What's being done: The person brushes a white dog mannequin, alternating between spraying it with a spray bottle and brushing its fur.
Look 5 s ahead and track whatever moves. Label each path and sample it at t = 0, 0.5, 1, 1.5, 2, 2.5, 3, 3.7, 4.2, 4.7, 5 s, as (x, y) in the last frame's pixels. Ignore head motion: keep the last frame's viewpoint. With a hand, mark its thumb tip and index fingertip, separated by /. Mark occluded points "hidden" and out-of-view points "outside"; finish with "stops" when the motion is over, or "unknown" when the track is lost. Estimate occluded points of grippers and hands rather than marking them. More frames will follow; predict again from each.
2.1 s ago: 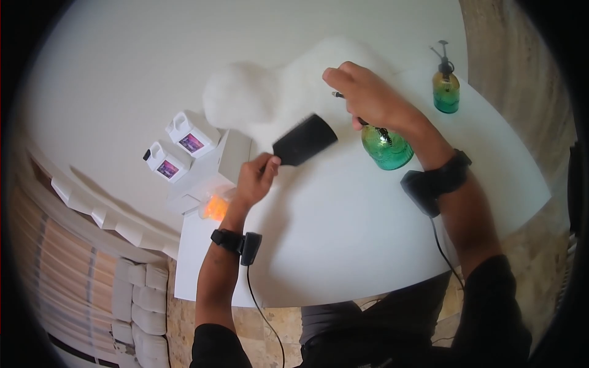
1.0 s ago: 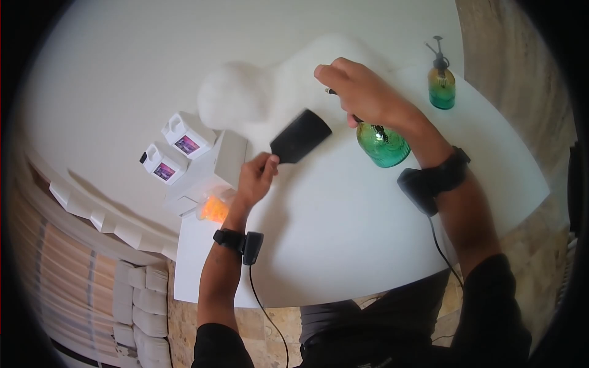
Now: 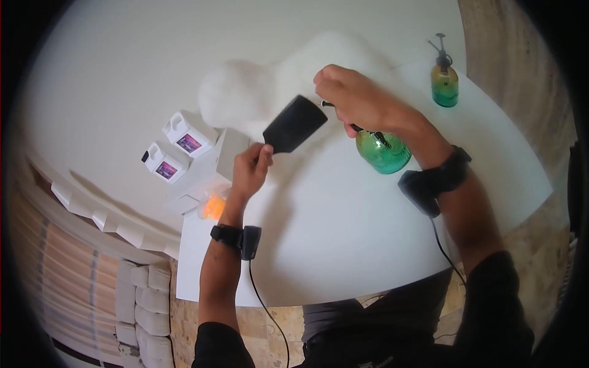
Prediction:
black paddle brush: (294, 125) (314, 148) (302, 112) (297, 95) (315, 119) (334, 147) (314, 99) (321, 96) (301, 82) (340, 142) (311, 78)
green glass spray bottle: (382, 147) (384, 132) (391, 132) (393, 132) (388, 131) (381, 128) (386, 127) stops
left hand: (269, 147)/(270, 157) (287, 160)/(283, 167) (277, 133)/(279, 146) (274, 120)/(278, 136) (286, 138)/(287, 150) (305, 159)/(301, 169) (291, 123)/(292, 138) (296, 120)/(297, 135) (279, 109)/(285, 125) (312, 155)/(310, 164) (290, 104)/(293, 121)
right hand: (319, 93)/(320, 100) (318, 63)/(335, 68) (324, 53)/(338, 71) (327, 57)/(339, 69) (329, 53)/(339, 73) (326, 50)/(334, 66) (334, 44)/(339, 64) (337, 36)/(344, 59) (335, 40)/(340, 60) (337, 37)/(342, 60) (339, 36)/(345, 59)

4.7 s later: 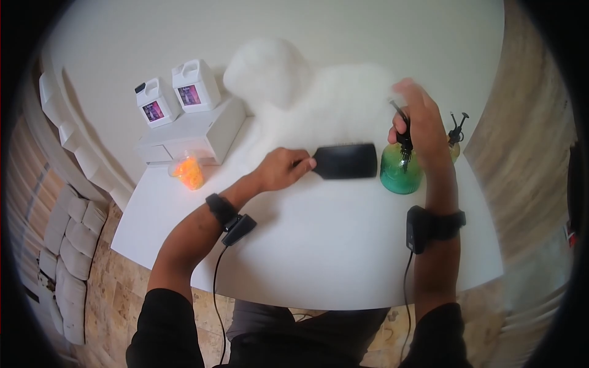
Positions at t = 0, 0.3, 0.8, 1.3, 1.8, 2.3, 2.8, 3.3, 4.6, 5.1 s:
black paddle brush: (343, 161) (349, 94) (340, 127) (340, 146) (340, 110) (322, 116) (332, 160) (326, 134) (340, 102) (357, 150)
green glass spray bottle: (401, 166) (402, 164) (399, 165) (400, 165) (398, 165) (394, 166) (391, 165) (388, 166) (398, 160) (407, 159)
left hand: (314, 162)/(305, 169) (319, 107)/(311, 123) (306, 134)/(300, 145) (310, 149)/(301, 160) (309, 121)/(303, 134) (291, 130)/(287, 145) (303, 158)/(289, 171) (296, 141)/(287, 155) (308, 110)/(298, 122) (327, 143)/(317, 146)
right hand: (405, 79)/(392, 96) (406, 78)/(395, 97) (402, 85)/(390, 92) (403, 85)/(391, 92) (400, 86)/(388, 93) (394, 81)/(385, 102) (392, 82)/(385, 102) (388, 85)/(381, 105) (403, 84)/(394, 98) (420, 83)/(406, 93)

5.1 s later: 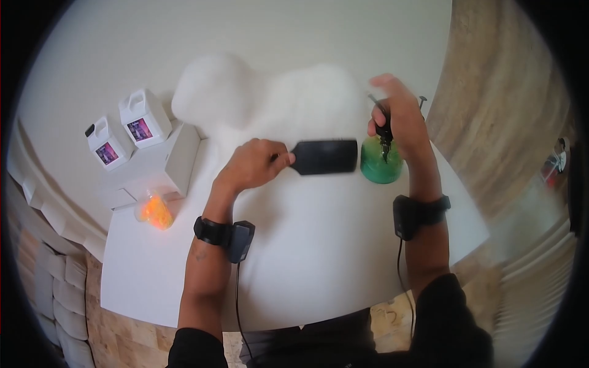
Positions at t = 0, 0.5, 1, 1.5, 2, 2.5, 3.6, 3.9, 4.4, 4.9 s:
black paddle brush: (324, 156) (325, 167) (333, 152) (323, 132) (336, 121) (342, 108) (348, 152) (347, 113) (349, 136) (347, 161)
left hand: (291, 156)/(282, 161) (293, 160)/(282, 165) (298, 148)/(290, 153) (293, 137)/(283, 143) (306, 128)/(297, 137) (312, 117)/(304, 128) (321, 146)/(310, 150) (319, 122)/(311, 129) (320, 140)/(310, 146) (319, 157)/(311, 161)
right hand: (383, 76)/(368, 89) (384, 75)/(369, 89) (364, 94)/(366, 114) (377, 100)/(370, 101) (377, 84)/(371, 97) (382, 81)/(374, 93) (369, 83)/(368, 103) stops

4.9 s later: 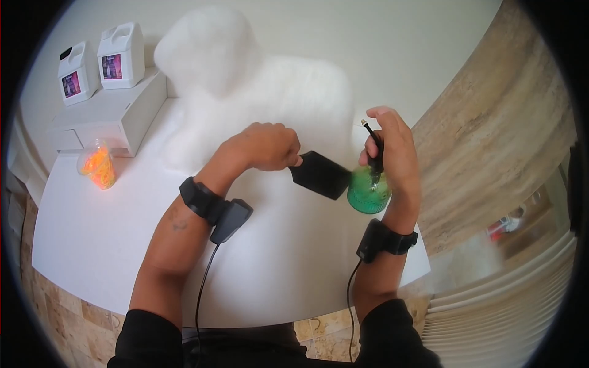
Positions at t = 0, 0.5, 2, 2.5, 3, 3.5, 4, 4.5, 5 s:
black paddle brush: (320, 174) (326, 157) (340, 146) (319, 183) (319, 173) (328, 140) (336, 127) (332, 122) (333, 141)
green glass spray bottle: (369, 186) (370, 186) (377, 184) (381, 189) (372, 191) (359, 193) (369, 189) (362, 190) (362, 191)
left hand: (292, 160)/(282, 161) (298, 144)/(287, 147) (309, 142)/(296, 145) (289, 167)/(282, 171) (296, 157)/(287, 157) (303, 130)/(294, 132) (304, 128)/(294, 131) (305, 124)/(294, 127) (309, 137)/(300, 137)
right hand: (382, 107)/(367, 123) (385, 107)/(370, 122) (393, 107)/(380, 125) (386, 107)/(374, 132) (384, 111)/(367, 129) (359, 117)/(348, 130) (386, 110)/(370, 131) (371, 109)/(356, 127) (385, 104)/(357, 127)

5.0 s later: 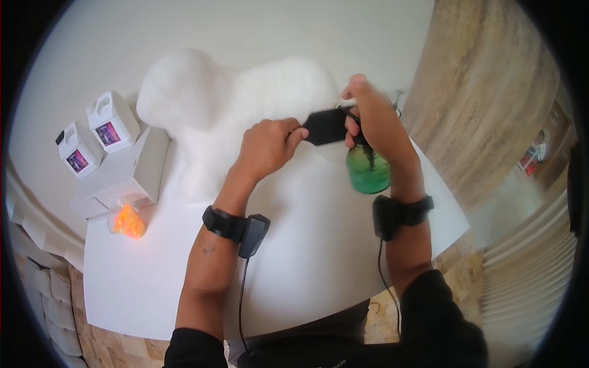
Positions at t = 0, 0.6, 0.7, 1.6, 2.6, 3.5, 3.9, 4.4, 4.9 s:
black paddle brush: (329, 126) (332, 129) (326, 119) (333, 166) (312, 165) (327, 171) (321, 150) (312, 124) (313, 137)
green glass spray bottle: (368, 167) (370, 168) (369, 167) (369, 169) (359, 177) (369, 189) (360, 186) (352, 189) (346, 187)
left hand: (303, 131)/(296, 133) (307, 133)/(299, 134) (300, 129)/(292, 130) (306, 164)/(297, 164) (283, 161)/(277, 163) (294, 167)/(292, 170) (291, 144)/(286, 143) (285, 136)/(280, 138) (291, 146)/(285, 145)
right hand: (356, 71)/(342, 104) (357, 74)/(344, 106) (356, 74)/(344, 108) (360, 74)/(345, 104) (348, 98)/(342, 112) (374, 113)/(365, 131) (361, 107)/(353, 124) (348, 109)/(342, 127) (338, 110)/(334, 127)

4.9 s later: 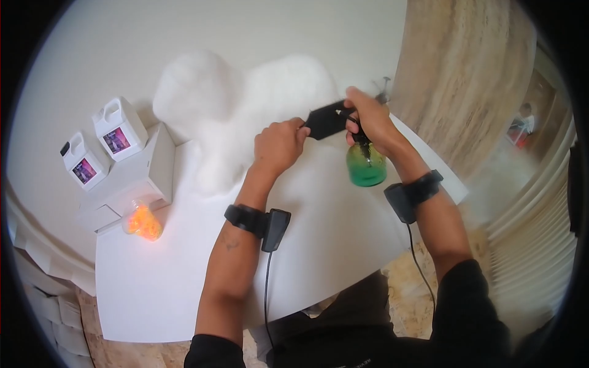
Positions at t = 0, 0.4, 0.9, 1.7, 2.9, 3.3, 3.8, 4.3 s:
black paddle brush: (327, 121) (326, 152) (319, 136) (320, 136) (314, 106) (326, 145) (325, 140) (319, 130)
left hand: (307, 131)/(301, 132) (300, 146)/(295, 149) (294, 143)/(289, 145) (294, 142)/(290, 144) (289, 121)/(286, 122) (304, 146)/(299, 148) (300, 140)/(296, 140) (294, 136)/(289, 137)
right hand: (349, 90)/(347, 108) (347, 85)/(345, 104) (349, 81)/(345, 100) (347, 78)/(343, 97) (350, 90)/(345, 107) (336, 96)/(335, 106) (340, 91)/(339, 104) (343, 90)/(339, 98)

